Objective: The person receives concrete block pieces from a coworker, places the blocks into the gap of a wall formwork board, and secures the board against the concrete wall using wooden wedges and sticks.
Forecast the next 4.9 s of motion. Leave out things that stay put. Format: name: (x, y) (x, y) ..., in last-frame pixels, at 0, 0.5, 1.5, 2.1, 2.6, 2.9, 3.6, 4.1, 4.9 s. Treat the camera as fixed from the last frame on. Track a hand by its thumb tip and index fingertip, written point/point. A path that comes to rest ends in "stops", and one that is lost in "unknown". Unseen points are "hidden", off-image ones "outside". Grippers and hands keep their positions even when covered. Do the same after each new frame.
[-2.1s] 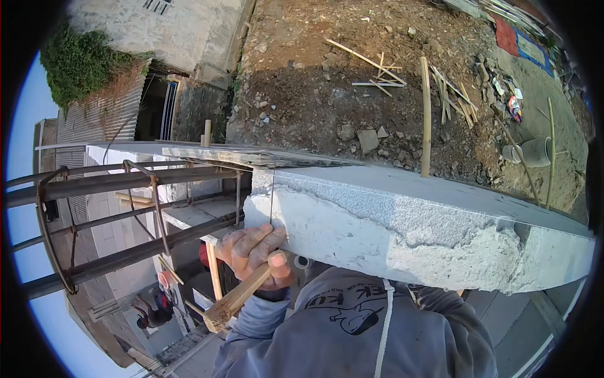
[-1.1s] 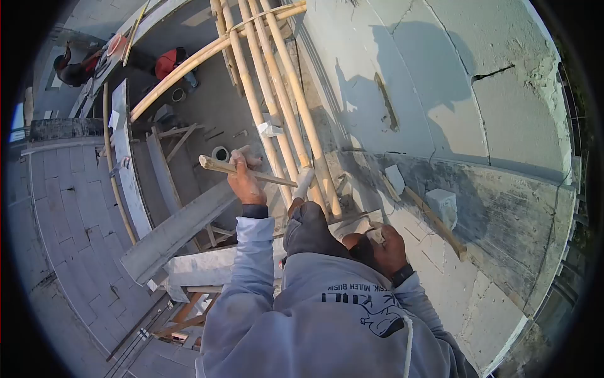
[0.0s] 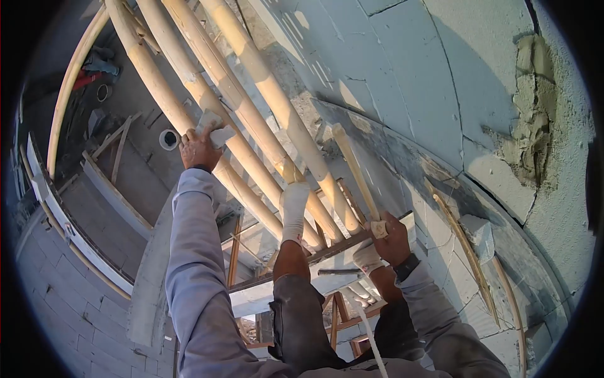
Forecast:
long flat bamboo stick: (357, 175) outside hidden hidden hidden hidden hidden hidden hidden
tapered bamboo wedge: (378, 229) outside hidden hidden hidden hidden hidden hidden hidden
concrete block piece with holes: (209, 125) (342, 310) hidden hidden hidden hidden hidden hidden hidden
plain concrete block piece: (223, 135) (392, 298) hidden hidden hidden hidden hidden hidden hidden
left hand: (221, 150)/(213, 123) (365, 354)/(345, 274) unknown
right hand: (371, 231)/(376, 220) outside unknown

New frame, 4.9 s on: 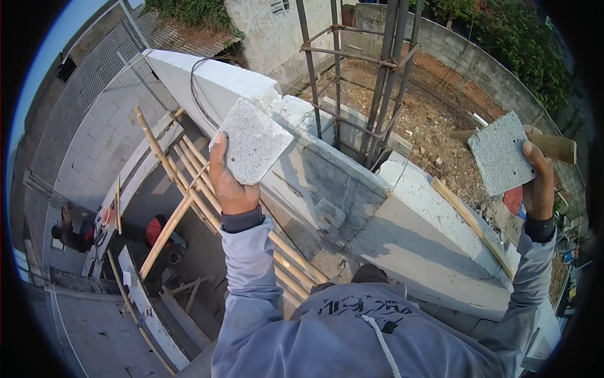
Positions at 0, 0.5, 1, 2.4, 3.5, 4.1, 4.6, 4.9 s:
tapered bamboo wedge: (533, 146) (517, 112) (479, 93) (417, 95) (463, 97) (463, 114) (418, 155) (407, 160)
concrete block piece with holes: (502, 154) (488, 130) (456, 113) (402, 118) (442, 121) (450, 118) (428, 109) (428, 113)
plain concrete block piece: (252, 141) (240, 88) (235, 93) (284, 75) stops
left hand: (224, 136)/(233, 120) (239, 75)/(230, 80) (229, 77)/(219, 82) (299, 38)/(295, 39) (460, 176)/(433, 134) (454, 135)/(433, 107) (435, 124)/(414, 99) (437, 125)/(413, 105)
right hand: (529, 147)/(517, 132) (504, 120)/(498, 112) (464, 102)/(458, 95) (407, 102)/(399, 107) (451, 107)/(438, 102) (458, 113)/(445, 115) (419, 146)/(419, 152) (408, 154)/(407, 157)

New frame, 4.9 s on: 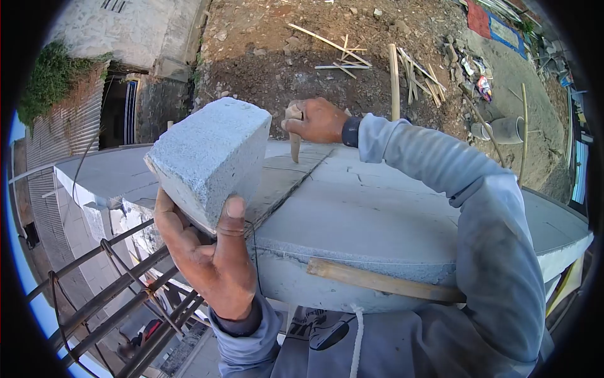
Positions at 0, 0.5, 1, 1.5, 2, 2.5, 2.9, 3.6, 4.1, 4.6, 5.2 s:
tapered bamboo wedge: (294, 130) (299, 137) (310, 145) (296, 139) (301, 145) (323, 145) (323, 146) (330, 150) stops
left hand: (233, 200)/(176, 175) (239, 191)/(180, 173) (219, 198)/(185, 169) (206, 200)/(181, 178) (204, 199)/(180, 181) (205, 201)/(182, 176) (213, 198)/(180, 174) (215, 191)/(189, 167) (216, 193)/(186, 168) (219, 196)/(185, 171) (220, 201)/(188, 171)
right hand: (288, 125)/(294, 120) (299, 140)/(301, 134) (315, 150)/(312, 145) (300, 137)/(303, 132) (310, 148)/(309, 141) (328, 142)/(333, 139) (333, 142)/(334, 138) (346, 150)/(350, 145) (361, 149)/(361, 147) (359, 158)/(357, 155) (352, 149)/(354, 151)

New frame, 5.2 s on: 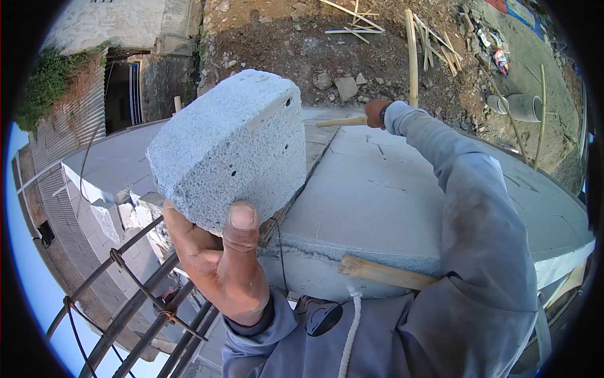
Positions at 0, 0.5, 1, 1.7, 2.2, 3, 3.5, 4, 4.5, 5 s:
concrete block piece with holes: (229, 149) (234, 148) (240, 150) (231, 150) (241, 149) (242, 151) (247, 151) (253, 153) stops
left hand: (239, 213)/(195, 170) (246, 207)/(194, 170) (250, 205)/(201, 163) (242, 214)/(198, 170) (257, 203)/(200, 162) (255, 211)/(203, 165) (260, 208)/(206, 164) (267, 207)/(208, 164) (278, 208)/(205, 167) (276, 210)/(208, 168)
right hand: (374, 120)/(376, 122) (377, 120)/(378, 117) (376, 132)/(377, 131) (380, 117)/(381, 117) (375, 123)/(374, 121) (374, 127)/(377, 126) (379, 127)/(384, 129) (382, 129)/(385, 126) (385, 130)/(387, 129) (377, 144)/(377, 143)

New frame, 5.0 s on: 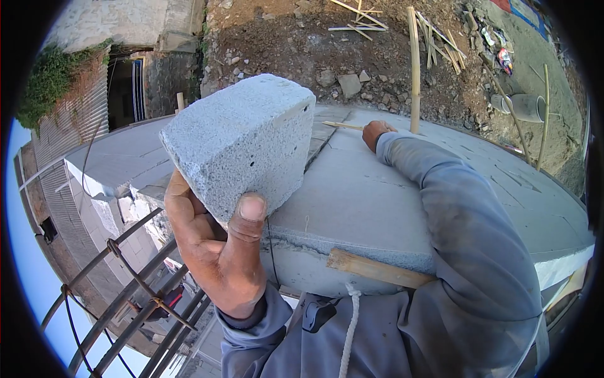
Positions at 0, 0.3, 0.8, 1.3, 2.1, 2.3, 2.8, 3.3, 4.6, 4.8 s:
concrete block piece with holes: (241, 146) (242, 148) (245, 149) (247, 149) (247, 150) (247, 149) (247, 149) (251, 149) stops
left hand: (256, 199)/(197, 160) (258, 200)/(197, 158) (261, 202)/(200, 159) (258, 203)/(204, 158) (262, 201)/(199, 160) (261, 201)/(204, 159) (258, 202)/(203, 157) (260, 201)/(210, 157) (268, 204)/(200, 161) (266, 202)/(211, 158)
right hand: (376, 140)/(377, 139) (371, 138)/(372, 136) (372, 132)/(374, 130) (370, 138)/(371, 136) (368, 127)/(372, 126) (372, 128)/(371, 124) (375, 130)/(374, 126) (371, 130)/(375, 128) (381, 130)/(384, 130) (378, 129)/(379, 128)

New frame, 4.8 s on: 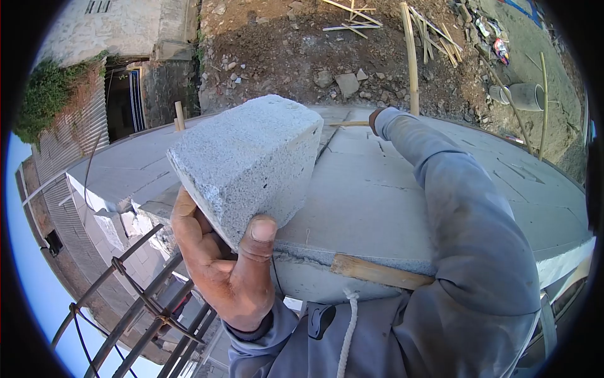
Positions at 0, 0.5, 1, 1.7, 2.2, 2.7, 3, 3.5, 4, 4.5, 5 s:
tapered bamboo wedge: (353, 124) (351, 124) (344, 127) (355, 124) (349, 127) (350, 127) (353, 125) (331, 91) hidden hidden (576, 256)
concrete block piece with holes: (247, 167) (242, 166) (246, 164) (241, 165) (244, 165) (238, 165) (230, 165) (228, 175) (263, 182) (271, 189) (267, 175)
left hand: (263, 223)/(206, 177) (257, 222)/(200, 177) (264, 219)/(197, 179) (261, 222)/(195, 180) (260, 218)/(198, 180) (251, 220)/(195, 180) (233, 221)/(184, 183) (237, 213)/(190, 177) (263, 217)/(222, 163) (266, 228)/(229, 155) (256, 212)/(223, 142)
right hand: (377, 130)/(379, 128) (382, 137)/(381, 135) (369, 137)/(370, 134) (381, 132)/(382, 130) (373, 138)/(373, 133) (373, 136)/(375, 133) (372, 135)/(372, 132) (362, 92)/(361, 87) unknown

